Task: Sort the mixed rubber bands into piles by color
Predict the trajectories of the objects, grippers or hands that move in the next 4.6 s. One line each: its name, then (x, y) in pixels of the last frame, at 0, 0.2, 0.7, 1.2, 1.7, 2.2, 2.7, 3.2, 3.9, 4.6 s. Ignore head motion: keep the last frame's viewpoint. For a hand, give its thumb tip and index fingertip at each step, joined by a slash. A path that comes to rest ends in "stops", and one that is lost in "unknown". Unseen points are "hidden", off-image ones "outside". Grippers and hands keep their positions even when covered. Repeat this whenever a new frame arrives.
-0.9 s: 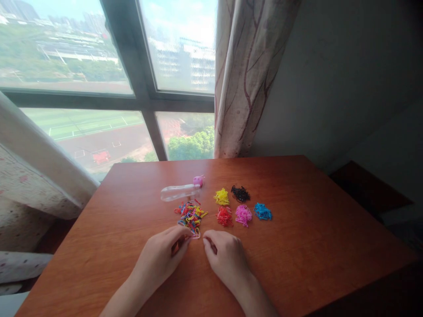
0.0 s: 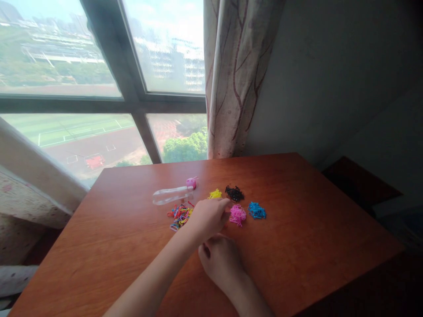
left hand: (226, 212)/(229, 212) (205, 215)/(208, 219) (175, 244)/(181, 245) (177, 246)/(181, 249) stops
right hand: (205, 245)/(200, 248) (204, 244)/(201, 248) (204, 243)/(200, 247) (193, 239)/(191, 232) (196, 237)/(190, 234) (200, 232)/(196, 230) (200, 232)/(196, 231) (202, 235)/(199, 235) (203, 232)/(196, 229) (200, 233)/(197, 237)

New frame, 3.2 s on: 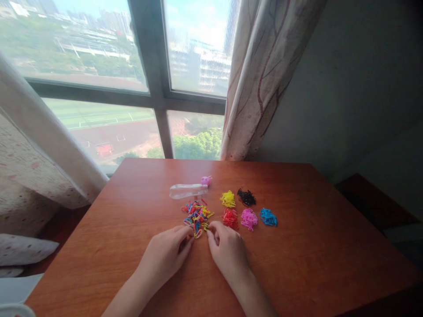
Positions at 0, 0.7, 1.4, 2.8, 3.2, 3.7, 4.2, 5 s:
red rubber band: hidden (207, 226) (209, 228) (228, 217) hidden hidden hidden hidden
yellow rubber band: hidden hidden (199, 235) (199, 235) (199, 235) (197, 233) (196, 232) (221, 203)
left hand: (189, 240)/(192, 244) (188, 240)/(192, 243) (189, 239)/(194, 242) (193, 241)/(193, 243) (193, 238)/(194, 241) (192, 238)/(193, 239) (190, 237)/(192, 236) (217, 205)/(217, 206)
right hand: (213, 233)/(210, 232) (214, 230)/(208, 226) (213, 230)/(209, 233) (233, 219)/(229, 222) (219, 237)/(215, 241) stops

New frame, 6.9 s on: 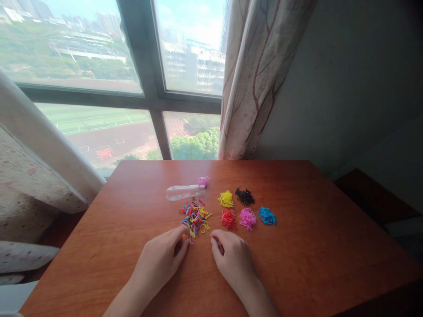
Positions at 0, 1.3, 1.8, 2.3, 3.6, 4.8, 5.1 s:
pink rubber band: (191, 240) (194, 242) (221, 232) (252, 217) hidden hidden hidden
yellow rubber band: (203, 229) (203, 229) (203, 229) (203, 229) (204, 227) (221, 197) (220, 198)
left hand: (186, 241)/(189, 237) (185, 242)/(190, 242) (184, 242)/(189, 245) (184, 241)/(189, 244) (200, 229)/(200, 234) (220, 198)/(221, 200) (220, 197)/(221, 200)
right hand: (217, 239)/(212, 243) (200, 245)/(198, 246) (225, 236)/(223, 241) (254, 218)/(254, 220) (219, 243)/(214, 247) stops

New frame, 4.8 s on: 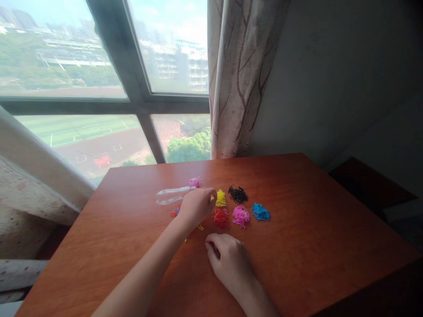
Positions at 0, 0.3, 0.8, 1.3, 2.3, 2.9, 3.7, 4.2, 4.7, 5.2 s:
red rubber band: hidden hidden hidden hidden hidden hidden (191, 233) (201, 239) (224, 226) (219, 224)
left hand: (212, 198)/(214, 200) (212, 198)/(214, 200) (192, 202)/(192, 206) (200, 200)/(199, 203) (210, 198)/(213, 201) (190, 226)/(193, 227) (179, 245)/(183, 245) (178, 245)/(183, 246) stops
right hand: (213, 245)/(207, 247) (214, 245)/(207, 248) (213, 246)/(208, 248) (213, 246)/(207, 248) (214, 246)/(207, 248) (213, 245)/(208, 248) (194, 239)/(192, 239) (208, 243)/(204, 247) (228, 228)/(225, 231) (224, 227)/(221, 227)

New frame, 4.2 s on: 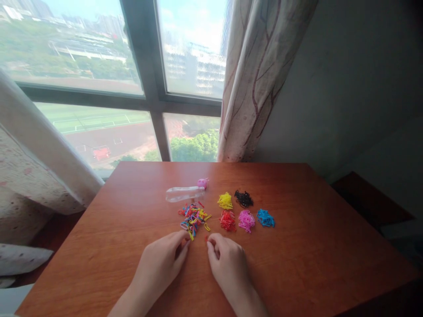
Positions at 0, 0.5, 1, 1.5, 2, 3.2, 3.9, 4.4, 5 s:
red rubber band: (207, 239) (230, 228) (225, 225) hidden hidden hidden hidden hidden hidden
yellow rubber band: (191, 236) (191, 236) (191, 236) (191, 236) (189, 234) (184, 236) (220, 196) hidden hidden
left hand: (185, 243)/(189, 244) (184, 243)/(187, 248) (185, 244)/(188, 247) (191, 240)/(188, 245) (187, 240)/(186, 244) (176, 240)/(177, 246) (216, 196)/(214, 197) (208, 205)/(208, 205) (182, 230)/(182, 234)
right hand: (214, 243)/(209, 247) (234, 230)/(231, 233) (231, 228)/(226, 229) (213, 243)/(208, 248) (213, 244)/(208, 248) (212, 245)/(208, 249) (212, 247)/(206, 249) (212, 247)/(206, 249) (197, 239)/(193, 237)

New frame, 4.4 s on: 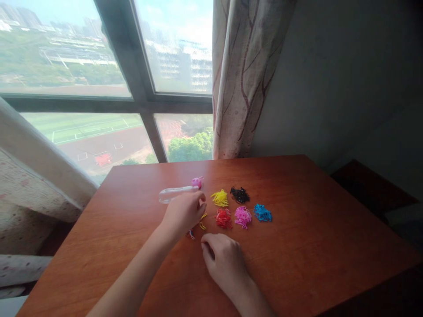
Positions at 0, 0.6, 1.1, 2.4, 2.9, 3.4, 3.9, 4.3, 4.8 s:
black rubber band: hidden (186, 234) (183, 231) (245, 189) hidden hidden hidden hidden hidden
pink rubber band: hidden hidden hidden hidden (179, 228) (179, 228) (181, 231) (182, 232) (183, 237)
left hand: (203, 204)/(203, 205) (176, 232)/(178, 235) (176, 234)/(179, 237) (174, 236)/(175, 240) (174, 234)/(175, 237) (171, 231)/(175, 225) (176, 236)/(180, 236) (176, 237)/(177, 240) (180, 238)/(180, 242)
right hand: (208, 246)/(202, 248) (192, 240)/(188, 238) (190, 235)/(185, 238) (250, 188)/(247, 191) (211, 224)/(207, 226) (207, 235)/(203, 239) stops

